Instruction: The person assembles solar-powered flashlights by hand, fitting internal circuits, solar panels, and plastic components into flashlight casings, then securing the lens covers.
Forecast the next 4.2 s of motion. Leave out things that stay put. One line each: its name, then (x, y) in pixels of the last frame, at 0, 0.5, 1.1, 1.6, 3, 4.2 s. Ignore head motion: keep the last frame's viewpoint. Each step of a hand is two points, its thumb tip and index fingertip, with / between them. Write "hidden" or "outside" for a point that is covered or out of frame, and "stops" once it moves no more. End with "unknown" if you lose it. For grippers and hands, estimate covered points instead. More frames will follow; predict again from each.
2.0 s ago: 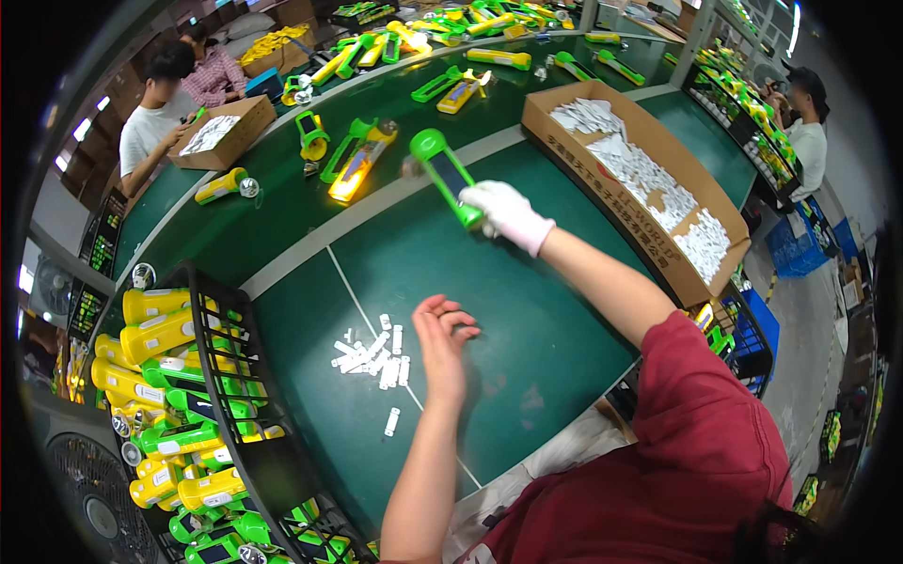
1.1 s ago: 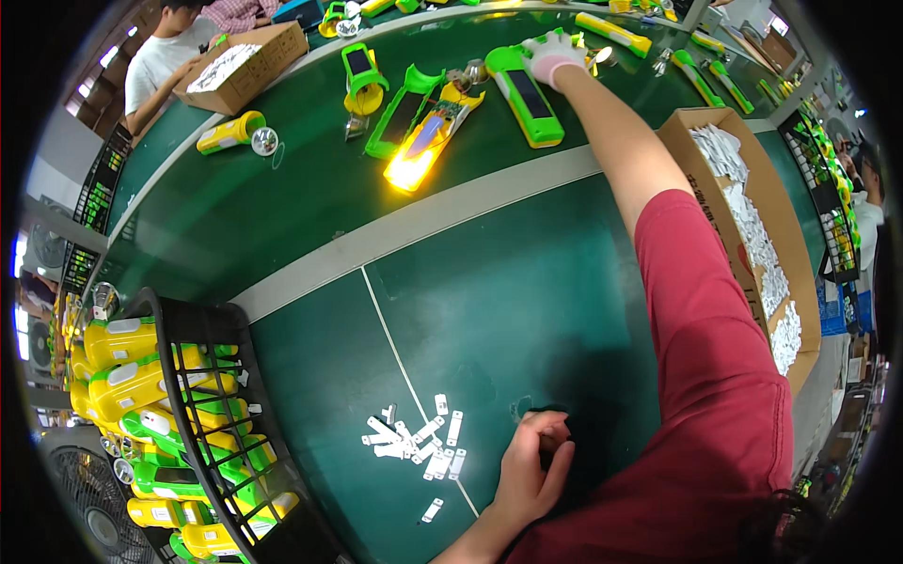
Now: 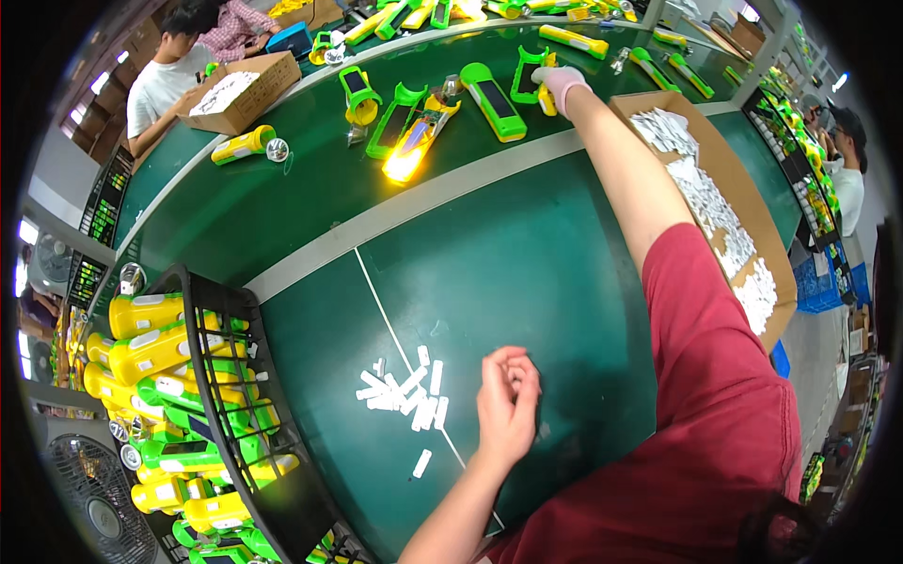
flashlight with green and yellow casing halves: (538, 80) (516, 298) (490, 377) (467, 368) (521, 386) (477, 360)
left hand: (525, 370)/(515, 351) (451, 332)/(483, 302) (450, 343)/(485, 303) (444, 339)/(476, 305) (483, 367)/(519, 330) (455, 341)/(468, 307)
right hand: (524, 80)/(530, 85) (526, 302)/(514, 259) (513, 359)/(505, 312) (501, 381)/(499, 349) (544, 285)/(512, 290) (497, 388)/(495, 323)

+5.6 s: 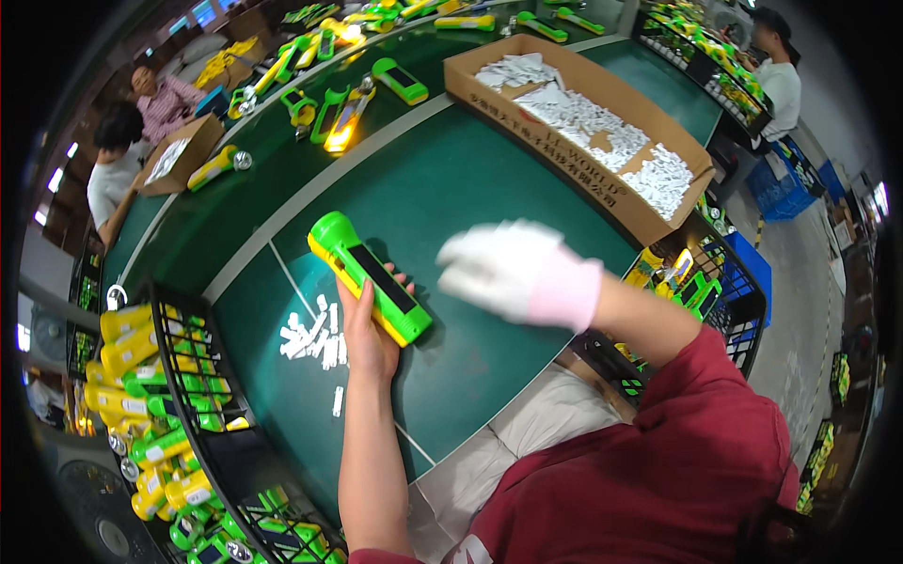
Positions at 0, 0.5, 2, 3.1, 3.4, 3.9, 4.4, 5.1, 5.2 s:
flashlight with green and yellow casing halves: (368, 281) (378, 280) (379, 269) (383, 282) (392, 282) (380, 280) (413, 290) stops
small white plastic switch piece: hidden hidden (384, 253) (368, 257) (385, 260) (364, 260) (402, 273) stops
left hand: (361, 281)/(350, 257) (379, 286)/(362, 258) (398, 275)/(381, 248) (371, 270)/(383, 257) (384, 270)/(392, 258) (365, 267)/(386, 257) (397, 278)/(438, 278) (424, 288)/(440, 280) (424, 297)/(437, 280)
right hand: (460, 274)/(464, 260) (498, 76)/(498, 72) (382, 229)/(383, 236) (371, 264)/(343, 202) (362, 232)/(362, 210) (361, 251)/(372, 186) (390, 232)/(375, 209) (391, 221)/(384, 236) (401, 204)/(385, 235)

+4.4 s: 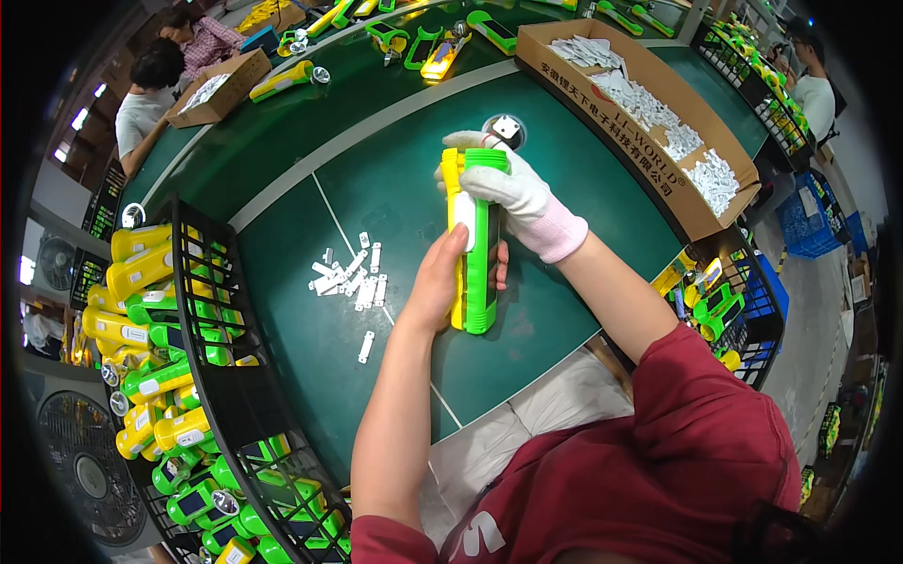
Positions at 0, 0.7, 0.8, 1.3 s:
left hand: (458, 222)/(496, 231) (486, 236)/(498, 234) (486, 244)/(495, 232) (489, 269)/(487, 228)
right hand: (464, 171)/(446, 150) (465, 161)/(449, 179) (477, 147)/(450, 177) (507, 214)/(511, 207)

